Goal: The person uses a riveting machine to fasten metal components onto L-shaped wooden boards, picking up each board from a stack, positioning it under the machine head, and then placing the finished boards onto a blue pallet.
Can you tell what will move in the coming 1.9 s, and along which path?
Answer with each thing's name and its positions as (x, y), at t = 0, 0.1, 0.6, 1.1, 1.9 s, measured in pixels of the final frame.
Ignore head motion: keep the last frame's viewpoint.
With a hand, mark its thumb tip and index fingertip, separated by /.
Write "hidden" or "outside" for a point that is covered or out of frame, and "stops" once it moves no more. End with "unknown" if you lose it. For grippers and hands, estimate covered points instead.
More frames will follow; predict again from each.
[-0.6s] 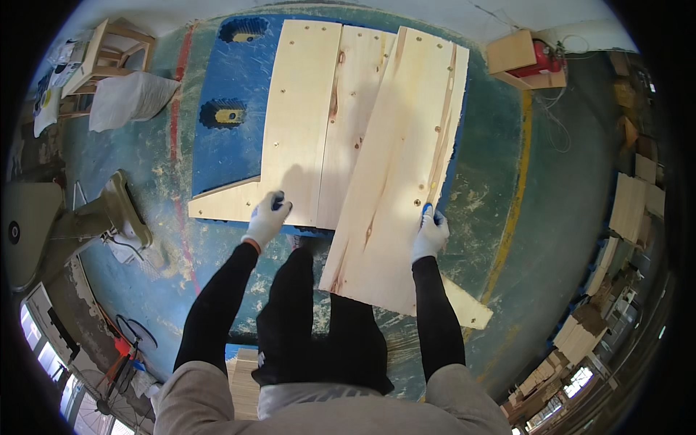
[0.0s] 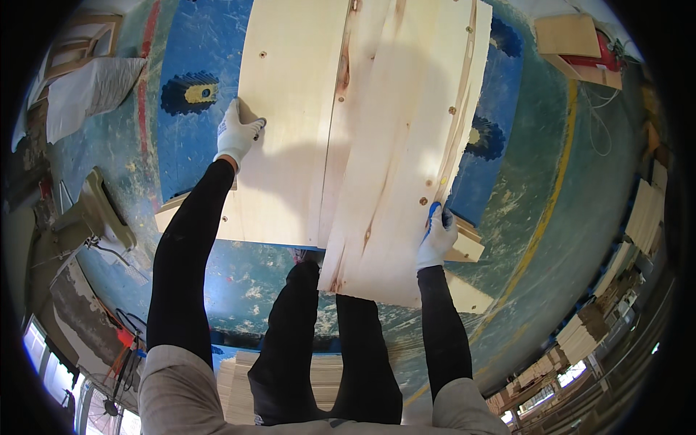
L-shaped wooden board: (402, 147) (403, 144) (386, 121) (381, 116) (381, 115)
left hand: (263, 120)/(237, 101) (264, 122)/(239, 100) (328, 206)/(317, 182) (329, 197)/(323, 178) (330, 203)/(322, 183)
right hand: (439, 206)/(436, 209) (439, 204)/(435, 207) (428, 176)/(426, 178) (423, 157)/(421, 162) (411, 172)/(423, 163)

